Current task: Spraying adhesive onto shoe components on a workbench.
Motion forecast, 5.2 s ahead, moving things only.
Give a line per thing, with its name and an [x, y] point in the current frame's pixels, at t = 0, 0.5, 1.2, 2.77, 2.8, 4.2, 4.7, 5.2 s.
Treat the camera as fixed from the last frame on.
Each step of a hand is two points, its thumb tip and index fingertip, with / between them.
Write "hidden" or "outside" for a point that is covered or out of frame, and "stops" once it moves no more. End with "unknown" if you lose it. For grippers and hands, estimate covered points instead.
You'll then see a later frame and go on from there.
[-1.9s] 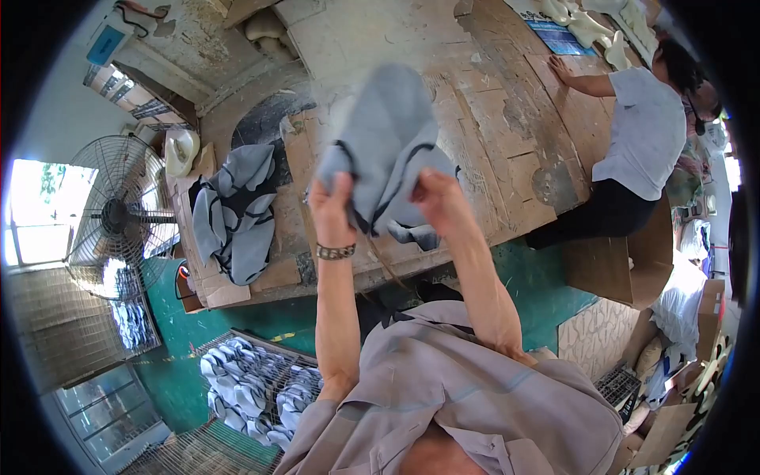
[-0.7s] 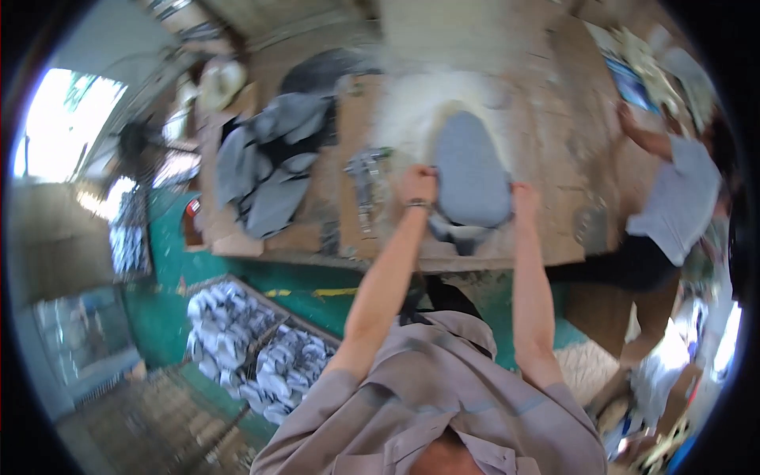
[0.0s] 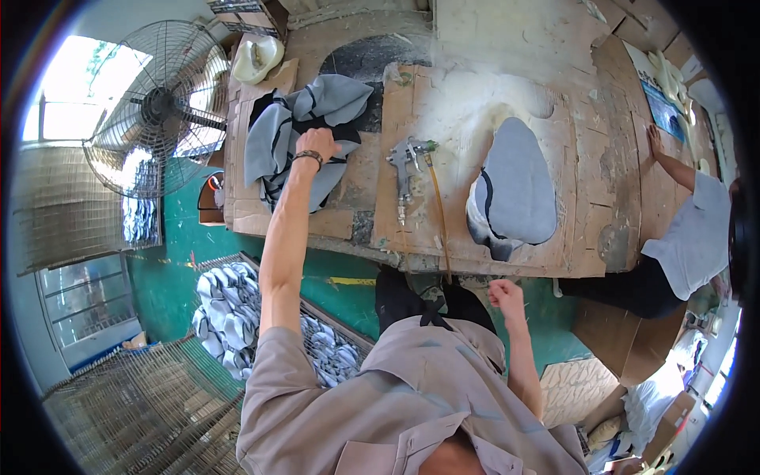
gray fabric cover with black trim: [316, 114] [326, 111] [508, 154] [518, 185] [518, 185] hidden hidden hidden
gray fabric cover with black trim: hidden hidden [384, 113] [353, 102] [352, 103] [525, 225] [521, 184] [518, 186]
left hand: [338, 155]/[326, 136] [333, 146]/[323, 141] [448, 133]/[460, 122] [334, 113]/[331, 121] [332, 109]/[338, 116] [450, 214]/[475, 208] [470, 178]/[464, 181] [412, 171]/[403, 159]
right hand: [494, 285]/[491, 284] [459, 258]/[455, 257] [572, 148]/[559, 142] [528, 264]/[525, 267] [513, 278]/[511, 279] [567, 226]/[551, 216] [552, 195]/[549, 204] [565, 204]/[559, 208]

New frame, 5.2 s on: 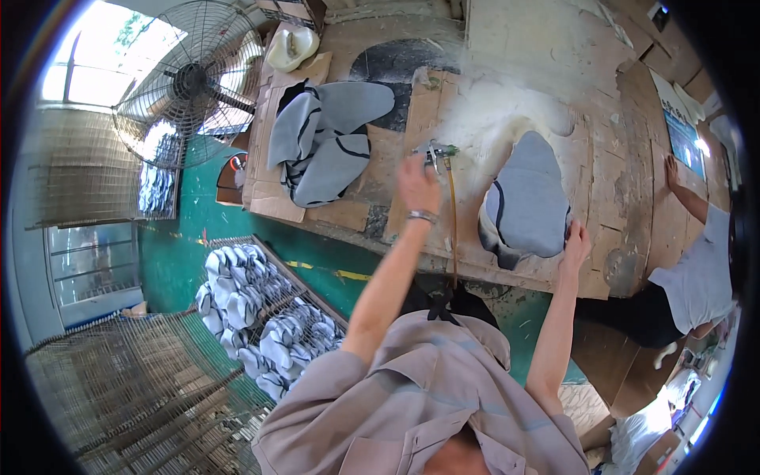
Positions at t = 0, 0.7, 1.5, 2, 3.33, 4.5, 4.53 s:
gray fabric cover with black trim: [331, 170] [378, 133] [488, 237] [465, 244] [531, 184] [529, 227] [529, 227]
left hand: [431, 172]/[423, 159] [353, 108]/[355, 110] [472, 194]/[487, 187] [470, 239]/[466, 216] [529, 137]/[515, 122] [477, 148]/[469, 131] [490, 155]/[487, 144]
right hand: [575, 222]/[569, 225] [447, 248]/[437, 249] [563, 259]/[545, 256] [502, 275]/[500, 265] [515, 203]/[521, 185] [588, 112]/[579, 107] [593, 113]/[586, 108]

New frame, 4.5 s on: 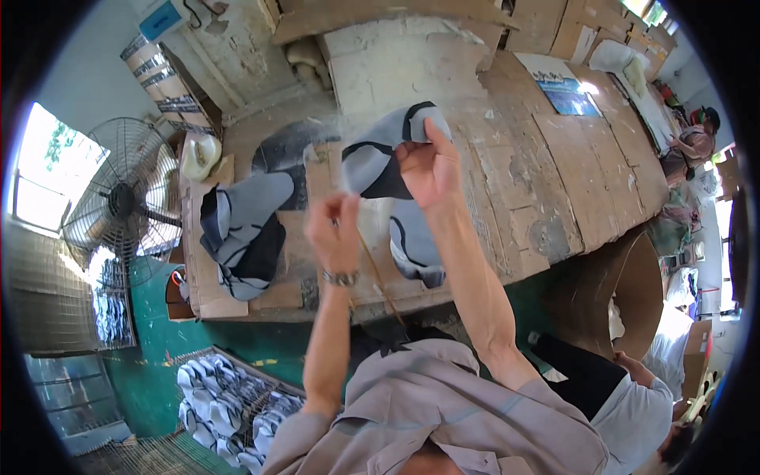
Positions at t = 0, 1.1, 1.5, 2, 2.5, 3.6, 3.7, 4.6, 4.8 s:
gray fabric cover with black trim: [388, 151] [432, 225] [427, 218] [430, 219] [430, 219] hidden hidden hidden hidden
gray fabric cover with black trim: [255, 260] [255, 260] [255, 260] [259, 259] [314, 218] [430, 230] [429, 227] [451, 224] [451, 224]
left hand: [362, 197]/[358, 190] [390, 247]/[392, 249] [379, 234]/[376, 233] [265, 300]/[260, 286] [262, 194]/[272, 192] [389, 249]/[394, 255] [388, 240]/[390, 250] [226, 206]/[220, 210] [220, 200]/[219, 196]
right hand: [429, 124]/[422, 123] [476, 230]/[472, 233] [469, 214]/[468, 217] [477, 273]/[475, 276] [368, 263]/[336, 273] [478, 239]/[472, 242] [474, 232]/[471, 237] [424, 314]/[422, 314] [348, 292]/[344, 296]

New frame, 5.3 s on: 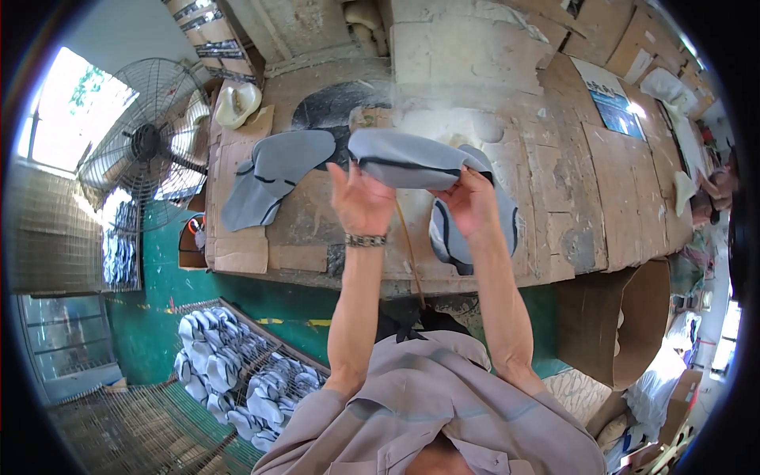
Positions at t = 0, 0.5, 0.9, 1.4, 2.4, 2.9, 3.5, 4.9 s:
gray fabric cover with black trim: [410, 160] [480, 247] [471, 202] [477, 207] [480, 201] [480, 201] hidden hidden
gray fabric cover with black trim: [290, 157] [290, 157] [290, 157] [290, 157] [385, 192] [473, 240] [473, 209] [487, 211]
gray fabric cover with black trim: [248, 204] [248, 204] [248, 204] [248, 204] [248, 204] [248, 204] [248, 204] [368, 146]
left hand: [331, 164]/[360, 144] [425, 255]/[437, 254] [433, 202]/[429, 207] [303, 184]/[283, 190] [334, 191]/[349, 177] [413, 254]/[434, 240] [435, 202]/[430, 205] [329, 143]/[334, 130]
right hand: [464, 163]/[453, 159] [517, 232]/[514, 237] [503, 196]/[506, 201] [513, 199]/[516, 205] [430, 178]/[422, 180] [523, 223]/[515, 227] [517, 218]/[514, 225] [464, 160]/[411, 146]

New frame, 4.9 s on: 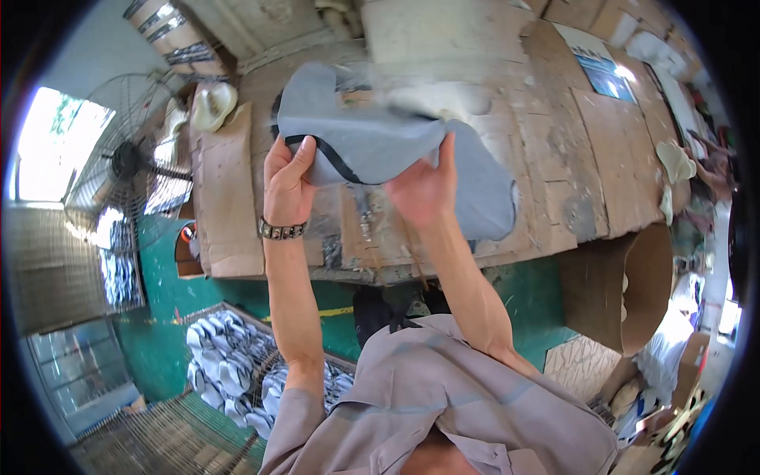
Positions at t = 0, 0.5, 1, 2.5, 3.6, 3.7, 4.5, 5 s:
gray fabric cover with black trim: [350, 133] [476, 224] [469, 181] [473, 186] stops
metal spray gun with green nozzle: [363, 208] [363, 208] [363, 208] [357, 194] [509, 362] [519, 367] [598, 406] [608, 405]
left hand: [306, 136]/[310, 122] [431, 217]/[431, 219] [425, 179]/[419, 183] [324, 359]/[326, 357] [449, 253]/[457, 225] [462, 250]/[476, 220] [456, 240]/[487, 189] [395, 288]/[395, 271]
right hand: [454, 137]/[396, 128] [520, 227]/[515, 229] [513, 189]/[510, 195] [370, 198]/[381, 185] [501, 356]/[511, 341] [512, 363]/[522, 346] [576, 417]/[605, 384] [598, 424]/[615, 383]

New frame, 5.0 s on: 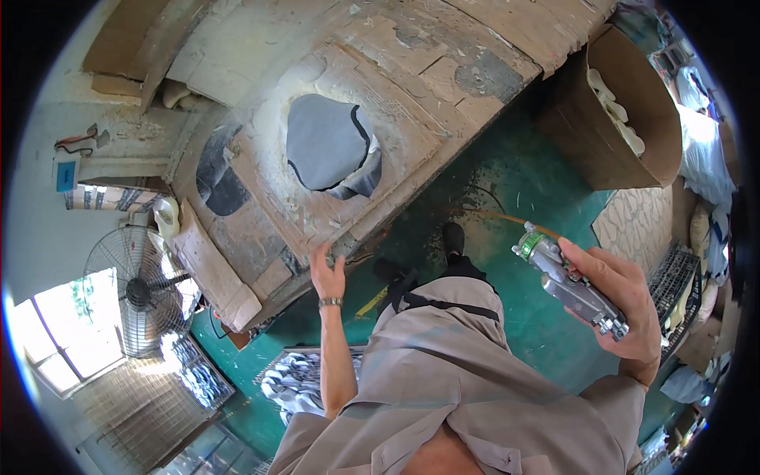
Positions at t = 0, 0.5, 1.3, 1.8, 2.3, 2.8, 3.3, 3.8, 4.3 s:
metal spray gun with green nozzle: [570, 283] [495, 244] [271, 463] outside [447, 455] [583, 309] [414, 324] [452, 341] [508, 333]
left hand: [340, 260]/[328, 247] [395, 347]/[395, 346] [371, 327]/[373, 323] [369, 327]/[370, 324] [370, 322]/[369, 319] [374, 305]/[372, 302] [388, 317]/[390, 314] [376, 297]/[376, 294] [390, 313]/[390, 311]
right hand: [588, 316]/[568, 238] [544, 275]/[535, 182] [341, 471]/[291, 439] outside/[360, 465] [491, 448]/[489, 403] [585, 317]/[585, 246] [520, 338]/[475, 227] [534, 329]/[509, 243] [562, 320]/[555, 231]

